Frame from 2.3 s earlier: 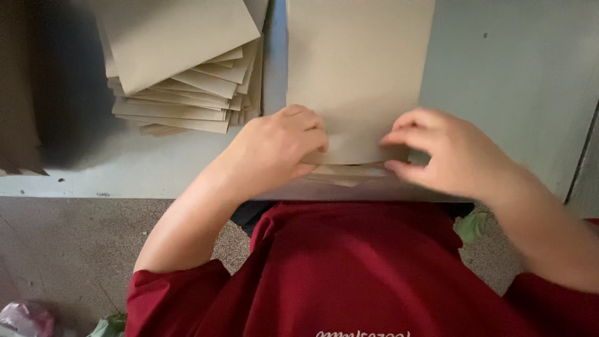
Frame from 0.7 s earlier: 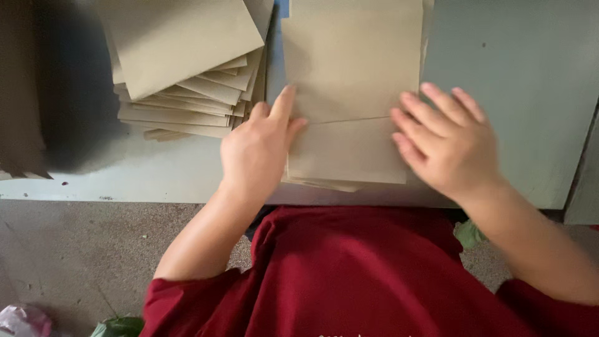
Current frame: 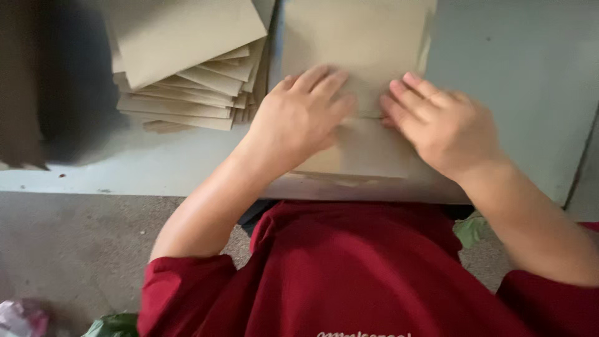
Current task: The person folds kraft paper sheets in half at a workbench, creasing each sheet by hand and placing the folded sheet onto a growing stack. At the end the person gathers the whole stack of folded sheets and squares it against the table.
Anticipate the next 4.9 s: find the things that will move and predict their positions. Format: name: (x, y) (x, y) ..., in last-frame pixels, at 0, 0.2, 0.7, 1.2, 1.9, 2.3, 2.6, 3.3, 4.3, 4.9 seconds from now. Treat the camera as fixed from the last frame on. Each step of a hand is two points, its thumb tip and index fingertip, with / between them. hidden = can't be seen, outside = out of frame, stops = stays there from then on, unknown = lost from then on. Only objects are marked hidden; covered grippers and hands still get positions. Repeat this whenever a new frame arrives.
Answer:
kraft paper sheet: (354, 58) (359, 58) (178, 38) (181, 35) (181, 35) (181, 35) (181, 35) (181, 35) (181, 35) hidden
kraft paper sheet: (356, 150) (356, 150) (356, 150) (356, 80) (360, 74) (362, 74) (362, 62) (358, 67) (351, 46) (182, 35)
left hand: (328, 129)/(342, 102) (338, 120)/(361, 93) (222, 93)/(202, 71) (324, 182)/(326, 158) (301, 151)/(320, 138) (309, 140)/(311, 122) (316, 71)/(302, 41) (313, 120)/(290, 87) (282, 83)/(301, 59) (250, 119)/(221, 104)
right hand: (391, 112)/(388, 97) (391, 114)/(392, 102) (381, 181)/(377, 157) (387, 175)/(382, 160) (388, 173)/(378, 145) (413, 146)/(417, 127) (411, 77)/(444, 35) (397, 127)/(401, 112) (370, 179)/(371, 155) (372, 175)/(374, 160)

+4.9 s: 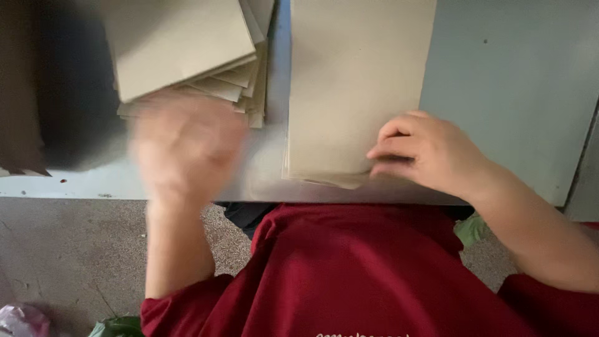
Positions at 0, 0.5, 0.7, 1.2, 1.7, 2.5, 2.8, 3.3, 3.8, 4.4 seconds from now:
kraft paper sheet: (358, 80) (358, 79) (360, 80) (358, 76) (360, 77) (357, 51) (352, 52) (355, 49) (352, 47) (132, 38)
left hand: (250, 121)/(222, 107) (321, 180)/(319, 164) (323, 181)/(325, 162) (320, 180)/(317, 149) (309, 165)/(323, 151) (310, 73)/(304, 41) (306, 76)/(304, 62) (327, 98)/(308, 56) (307, 99)/(296, 72) (155, 59)/(168, 32)
right hand: (372, 176)/(374, 161) (376, 175)/(381, 148) (385, 177)/(383, 148) (388, 177)/(382, 145) (387, 176)/(386, 155) (412, 84)/(440, 34) (405, 78)/(429, 40) (341, 136)/(341, 110) (377, 162)/(393, 145) (375, 178)/(373, 156)

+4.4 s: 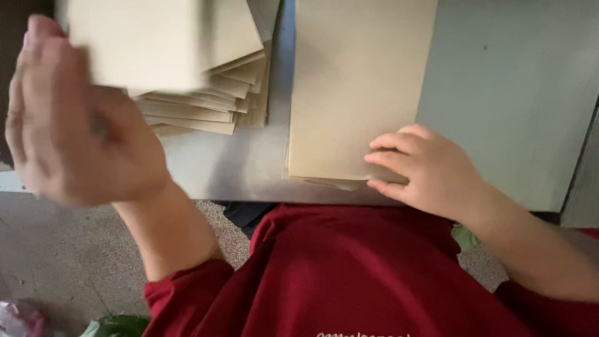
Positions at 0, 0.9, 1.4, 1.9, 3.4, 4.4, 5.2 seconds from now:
kraft paper sheet: (136, 37) (191, 45) (191, 45) (191, 45) hidden hidden hidden
kraft paper sheet: (359, 84) (358, 80) (356, 92) (350, 93) (204, 40) stops
kraft paper sheet: hidden hidden (347, 167) (347, 167) (347, 167) (360, 74) (374, 79)
left hand: (158, 58)/(172, 32) (305, 152)/(313, 135) (312, 122)/(293, 78) (320, 131)/(308, 97) (243, 104)/(235, 84) (298, 151)/(306, 143) (323, 80)/(321, 68)
right hand: (374, 182)/(373, 160) (390, 176)/(394, 178) (407, 114)/(430, 63) (401, 111)/(410, 81) (372, 182)/(370, 164) (383, 166)/(385, 161) (413, 103)/(455, 59)

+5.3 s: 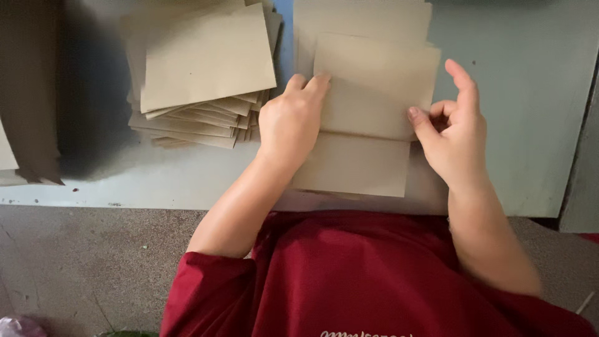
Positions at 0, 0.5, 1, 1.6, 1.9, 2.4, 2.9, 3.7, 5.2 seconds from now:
kraft paper sheet: (374, 88) (370, 94) (374, 81) (202, 46) stops
kraft paper sheet: (352, 167) (352, 167) (352, 167) (352, 167) (363, 94) (358, 78) (361, 83) (370, 67) (355, 117)
left hand: (315, 95)/(320, 80) (330, 130)/(312, 88) (347, 129)/(353, 114) (248, 121)/(228, 91) (312, 171)/(319, 158) (308, 101)/(290, 63) (333, 118)/(310, 90) (322, 113)/(331, 93) (343, 150)/(328, 110)
right hand: (409, 111)/(447, 69) (355, 190)/(366, 130) (372, 194)/(371, 172) (380, 188)/(376, 178) (393, 194)/(390, 187) (410, 93)/(432, 55) (374, 126)/(378, 100) (473, 170)/(477, 141) (400, 111)/(390, 107)

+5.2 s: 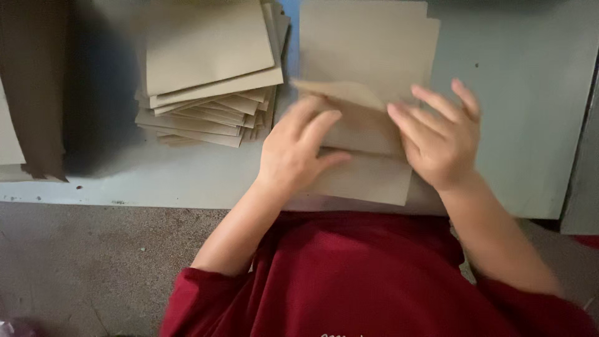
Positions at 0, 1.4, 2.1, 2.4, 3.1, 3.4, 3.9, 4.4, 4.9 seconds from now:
kraft paper sheet: (356, 122) (207, 39) stops
kraft paper sheet: (346, 95) (375, 96) (360, 109) (358, 107) (361, 126) (367, 125) (353, 108) (387, 148) (391, 223)
left hand: (343, 154)/(329, 115) (327, 199)/(337, 177) (323, 209)/(329, 190) (324, 199)/(328, 184) (303, 155)/(314, 135) (315, 146)/(299, 98) (347, 150)/(360, 129) (352, 167)/(349, 150) (387, 205)/(382, 200)
right hand: (400, 117)/(390, 113) (362, 203)/(376, 147) (370, 212)/(366, 173) (376, 209)/(367, 174) (427, 170)/(429, 126) (402, 140)/(408, 131) (407, 126)/(457, 74) (386, 152)/(388, 139) (385, 202)/(402, 190)

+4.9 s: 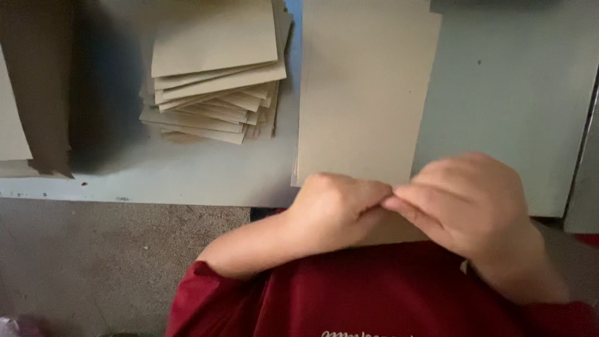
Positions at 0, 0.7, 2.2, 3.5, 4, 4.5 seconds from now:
kraft paper sheet: (393, 223) (235, 37) (211, 38) (211, 38) (211, 38) hidden
kraft paper sheet: (365, 94) (365, 94) (362, 100) (357, 93) (372, 76) (210, 35)
left hand: (389, 204)/(385, 199) (176, 76)/(186, 52) (312, 150)/(314, 142) (310, 134)/(296, 105) (296, 103)/(311, 83) (222, 91)/(219, 81)
right hand: (387, 201)/(405, 189) (375, 200)/(377, 165) (414, 176)/(417, 149) (396, 181)/(413, 134) (366, 187)/(374, 145) (360, 192)/(355, 166)

